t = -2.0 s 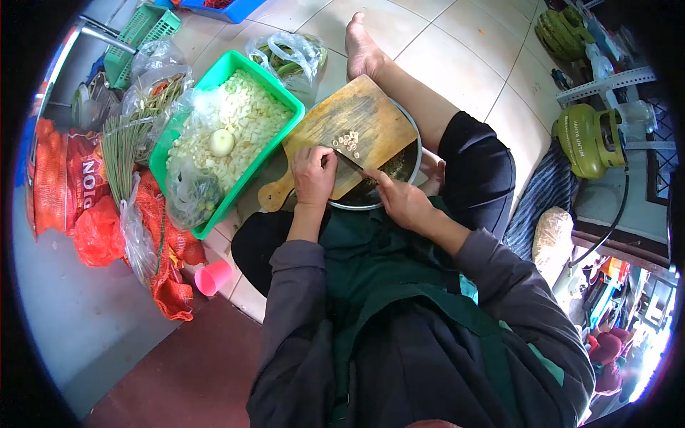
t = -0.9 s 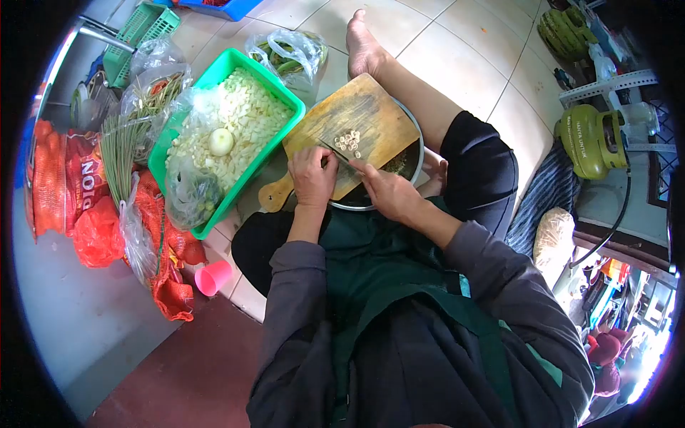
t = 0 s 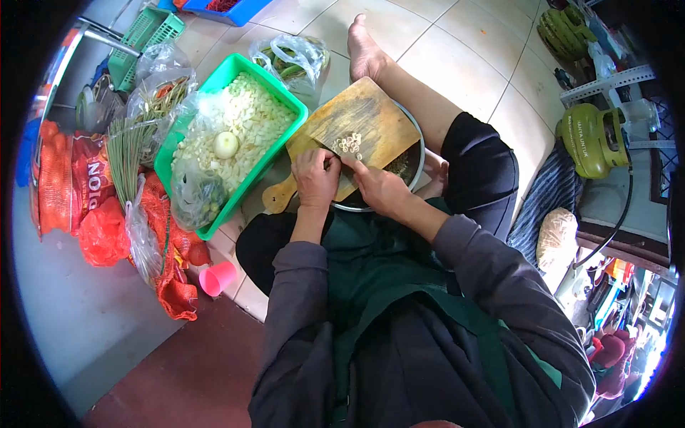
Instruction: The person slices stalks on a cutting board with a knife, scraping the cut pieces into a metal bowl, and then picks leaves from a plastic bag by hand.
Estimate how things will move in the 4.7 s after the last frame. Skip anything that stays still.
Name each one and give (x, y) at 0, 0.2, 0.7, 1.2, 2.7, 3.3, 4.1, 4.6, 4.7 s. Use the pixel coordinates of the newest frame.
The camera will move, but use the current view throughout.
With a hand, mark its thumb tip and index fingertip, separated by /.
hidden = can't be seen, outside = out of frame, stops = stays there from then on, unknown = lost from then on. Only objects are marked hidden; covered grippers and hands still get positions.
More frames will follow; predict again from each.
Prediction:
kitchen knife: (333, 152) (349, 165) (329, 151) (345, 162) (332, 153) (348, 157) (354, 158) (338, 155) (345, 162)
right hand: (356, 179)/(348, 159) (376, 190)/(367, 170) (354, 175)/(344, 157) (371, 187)/(361, 166) (355, 179)/(348, 158) (373, 184)/(364, 162) (377, 183)/(369, 161) (361, 179)/(354, 160) (370, 186)/(362, 167)

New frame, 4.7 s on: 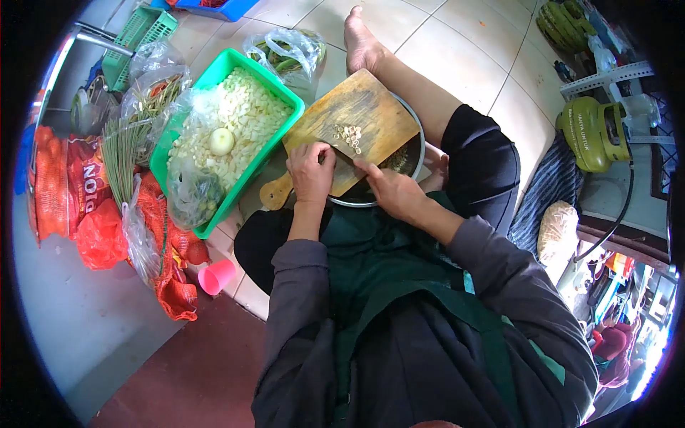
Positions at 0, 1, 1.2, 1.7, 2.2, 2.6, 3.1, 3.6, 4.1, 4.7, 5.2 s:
kitchen knife: (344, 156) (347, 158) (330, 147) (343, 158) (347, 158) (339, 155) (352, 161) (340, 158) (325, 150) (339, 160) (342, 160)
right hand: (369, 180)/(361, 161) (371, 182)/(361, 162) (355, 173)/(345, 153) (369, 182)/(359, 160) (374, 182)/(365, 163) (358, 179)/(352, 158) (369, 183)/(364, 160) (358, 179)/(353, 159) (346, 171)/(339, 153) (361, 183)/(353, 162) (364, 184)/(356, 163)

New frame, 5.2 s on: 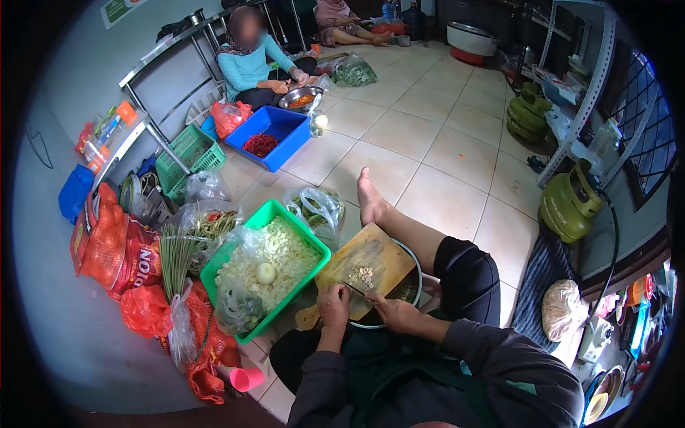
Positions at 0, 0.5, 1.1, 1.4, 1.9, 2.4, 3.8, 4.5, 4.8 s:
kitchen knife: (359, 292) (354, 290) (348, 287) (358, 294) (356, 292) (354, 290) (354, 294) (355, 293) (345, 288)
right hand: (376, 308)/(369, 293) (372, 309)/(365, 294) (362, 303)/(356, 288) (375, 311)/(368, 296) (373, 308)/(363, 291) (370, 306)/(363, 291) (375, 311)/(366, 294) (375, 309)/(368, 295) (364, 306)/(356, 292)

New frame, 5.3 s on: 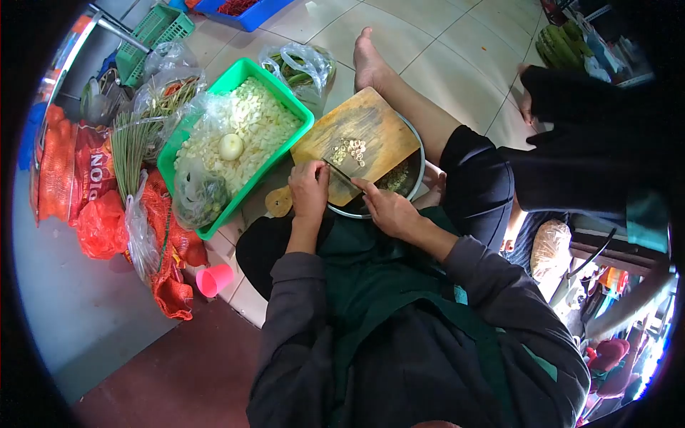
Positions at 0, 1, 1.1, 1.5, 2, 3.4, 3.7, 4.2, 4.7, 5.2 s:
kitchen knife: (342, 174) (330, 167) (343, 178) (343, 174) (343, 175) (336, 169) (345, 175) (339, 173) (349, 176) (343, 175)
right hand: (366, 198)/(358, 177) (354, 193)/(345, 173) (365, 201)/(356, 181) (366, 197)/(357, 176) (365, 198)/(358, 180) (359, 193)/(351, 172) (369, 198)/(360, 177) (355, 196)/(344, 175) (366, 204)/(359, 186) (362, 202)/(354, 183)

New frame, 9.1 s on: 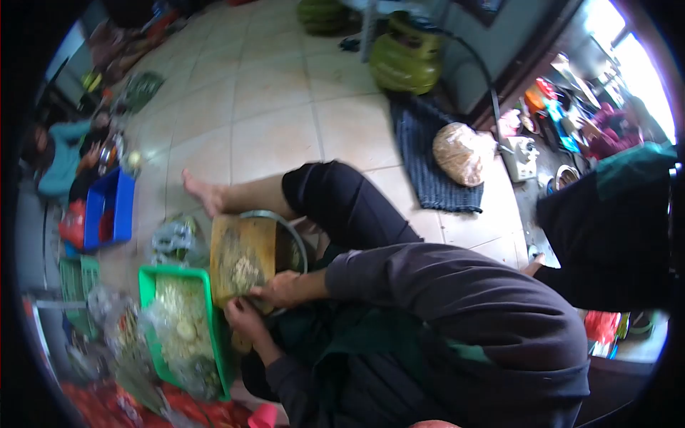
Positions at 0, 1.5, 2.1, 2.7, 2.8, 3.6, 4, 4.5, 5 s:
right hand: (266, 299)/(254, 293) (278, 293)/(253, 282) (271, 294)/(246, 286) (271, 295)/(248, 286) (269, 295)/(247, 287) (280, 291)/(259, 283) (265, 296)/(246, 287) (275, 295)/(254, 284) (276, 292)/(257, 283)

